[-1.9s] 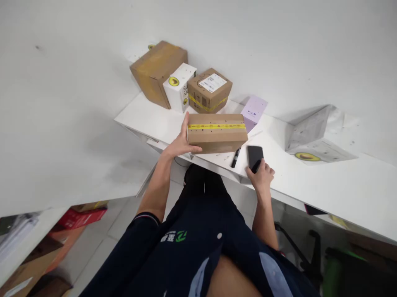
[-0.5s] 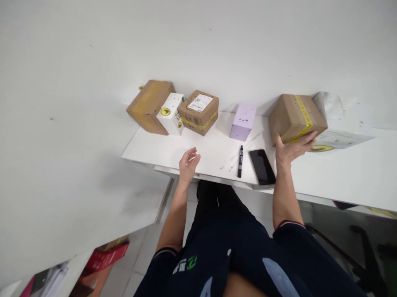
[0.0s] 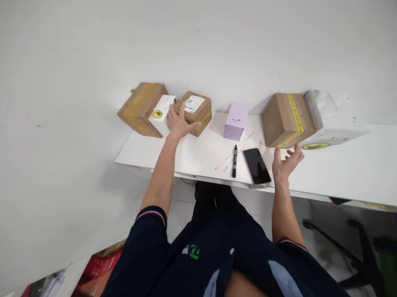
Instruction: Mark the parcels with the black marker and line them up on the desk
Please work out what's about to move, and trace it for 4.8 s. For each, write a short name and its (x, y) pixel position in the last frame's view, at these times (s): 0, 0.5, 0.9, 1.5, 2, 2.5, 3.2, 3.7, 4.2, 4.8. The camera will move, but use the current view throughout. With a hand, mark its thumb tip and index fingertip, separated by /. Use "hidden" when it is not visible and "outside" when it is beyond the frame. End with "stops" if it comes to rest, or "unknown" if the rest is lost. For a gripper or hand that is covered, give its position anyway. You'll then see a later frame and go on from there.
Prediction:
small brown box with yellow tape, label and printing: (195, 112) (199, 118) (196, 142) (200, 157) (200, 160) (200, 161) (200, 160) (195, 162) (201, 163) (204, 160)
left hand: (201, 125)/(183, 105) (203, 130)/(190, 112) (197, 168)/(182, 141) (189, 165)/(181, 151) (193, 185)/(183, 174) (179, 171)/(180, 163) (191, 182)/(181, 173) (197, 184)/(193, 174) (198, 179)/(190, 165) (191, 170)/(184, 153)
right hand: (276, 149)/(297, 142) (260, 157)/(267, 148) (239, 160)/(239, 155) (224, 154)/(221, 154) (221, 175)/(223, 169) (225, 170)/(222, 162) (223, 178)/(223, 166) (209, 185)/(209, 182) (215, 183)/(215, 182) (219, 184)/(219, 182)

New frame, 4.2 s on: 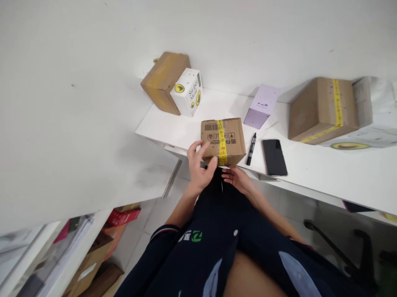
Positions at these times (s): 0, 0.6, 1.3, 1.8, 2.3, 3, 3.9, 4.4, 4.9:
black marker: (251, 148) (251, 148) (251, 148) (249, 149) (296, 151) (232, 156) (229, 155) (268, 155) (245, 162)
left hand: (215, 158)/(209, 143) (207, 149)/(201, 132) (211, 148)/(204, 130) (211, 147)/(204, 131) (212, 147)/(205, 132) stops
right hand: (228, 166)/(227, 166) (232, 168)/(232, 166) (238, 164)/(239, 170) (254, 152)/(249, 149) (300, 141)/(293, 142) (229, 149)/(230, 145) (226, 149)/(226, 146) (268, 144)/(266, 136) (250, 152)/(245, 144)

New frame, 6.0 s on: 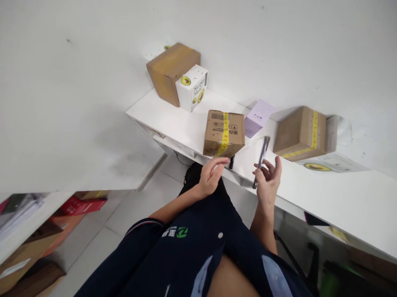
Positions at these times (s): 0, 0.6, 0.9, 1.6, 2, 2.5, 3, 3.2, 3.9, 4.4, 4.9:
small brown box with yellow tape, label and printing: (224, 134) (224, 134) (224, 134) (224, 134) (224, 134) (224, 134) (224, 134) (224, 134) (226, 133) (220, 132) (297, 144)
black smartphone: (261, 162) (220, 170) (224, 169) (219, 163) (219, 162) (219, 160) (227, 159) (244, 162) (259, 167) (260, 170) (260, 170)
left hand: (221, 166)/(228, 161) (205, 162)/(214, 162) (208, 163)/(216, 165) unknown
right hand: (255, 169)/(276, 155) (230, 170)/(233, 163) (232, 171)/(235, 166) (226, 169)/(232, 162) (225, 169)/(232, 161) (224, 169)/(232, 160) (225, 174)/(237, 160) (223, 182)/(248, 163) (250, 175)/(265, 170) (225, 155)/(235, 140) (287, 168)/(306, 159)

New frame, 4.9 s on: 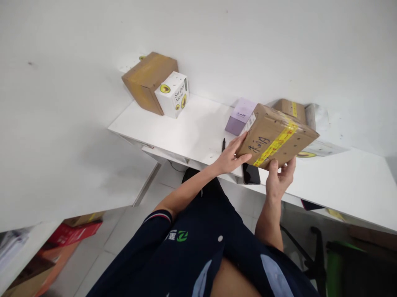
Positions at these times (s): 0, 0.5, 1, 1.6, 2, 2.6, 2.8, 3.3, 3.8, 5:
small brown box with yellow tape, label and printing: (277, 138) (280, 129) (268, 118) (260, 118) stops
white Super Meal avocado box: (172, 95) (172, 95) (172, 95) (174, 91) (179, 90) (187, 132) (193, 137) (199, 141) (200, 158) (192, 151)
left hand: (250, 157)/(246, 133) (260, 142)/(256, 124) (256, 132)/(250, 119) (182, 100)/(170, 90) (184, 104)/(177, 95) (182, 148)/(160, 132) (183, 152)/(167, 131) (176, 150)/(175, 139) (172, 162)/(179, 156) (189, 161)/(181, 152)
right hand: (273, 161)/(290, 150) (280, 149)/(294, 141) (269, 134)/(280, 128) (265, 150)/(267, 147) (255, 158)/(255, 156) (221, 159)/(220, 150) (229, 158)/(228, 151) (227, 143)/(225, 137) (227, 165)/(221, 159) (213, 167)/(212, 161)

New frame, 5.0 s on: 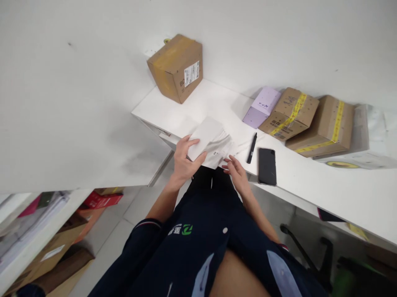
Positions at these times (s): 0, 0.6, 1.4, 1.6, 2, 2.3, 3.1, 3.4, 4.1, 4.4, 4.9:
white Super Meal avocado box: (210, 143) (212, 140) (219, 150) (219, 151) (221, 147) (225, 145) (224, 138) (225, 137) (225, 136) (225, 137) (222, 136)
black marker: (252, 148) (252, 148) (252, 148) (252, 148) (252, 148) (252, 148) (252, 148) (253, 140) (253, 137) (272, 136) (250, 128)
left hand: (206, 153)/(199, 142) (203, 147)/(193, 131) (207, 159)/(200, 145) (210, 160)/(201, 147) (210, 162)/(196, 137) (214, 154)/(203, 132) (225, 148)/(221, 139) stops
right hand: (229, 161)/(227, 155) (230, 139)/(227, 134) (236, 159)/(235, 157) (232, 162)/(234, 160) (232, 160)/(236, 156) (234, 156)/(239, 150) (234, 154)/(246, 141) (244, 153)/(250, 145) (254, 147)/(251, 141) (266, 145)/(272, 135) (253, 126)/(243, 126)

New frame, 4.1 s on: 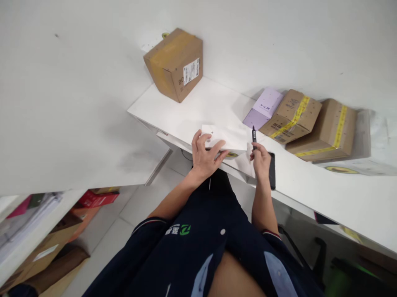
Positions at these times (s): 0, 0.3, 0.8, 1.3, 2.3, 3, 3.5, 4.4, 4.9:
black marker: (254, 141) (277, 146) (256, 143) (253, 144) (253, 150) (253, 154) stops
black smartphone: (272, 171) (272, 171) (272, 171) (272, 171) (272, 171) (266, 169) (264, 182) (232, 220) hidden
left hand: (228, 151)/(222, 143) (228, 151)/(222, 143) (227, 151)/(222, 142) (226, 150)/(223, 142) (230, 146)/(223, 137) (225, 170)/(227, 168) (243, 182)/(248, 164) unknown
right hand: (255, 150)/(251, 144) (268, 151)/(275, 140) (256, 133)/(245, 131) (239, 135)/(239, 136) (253, 147)/(251, 139) (258, 171)/(276, 160) (250, 174)/(269, 157) (243, 172)/(245, 166) (237, 169)/(242, 162)

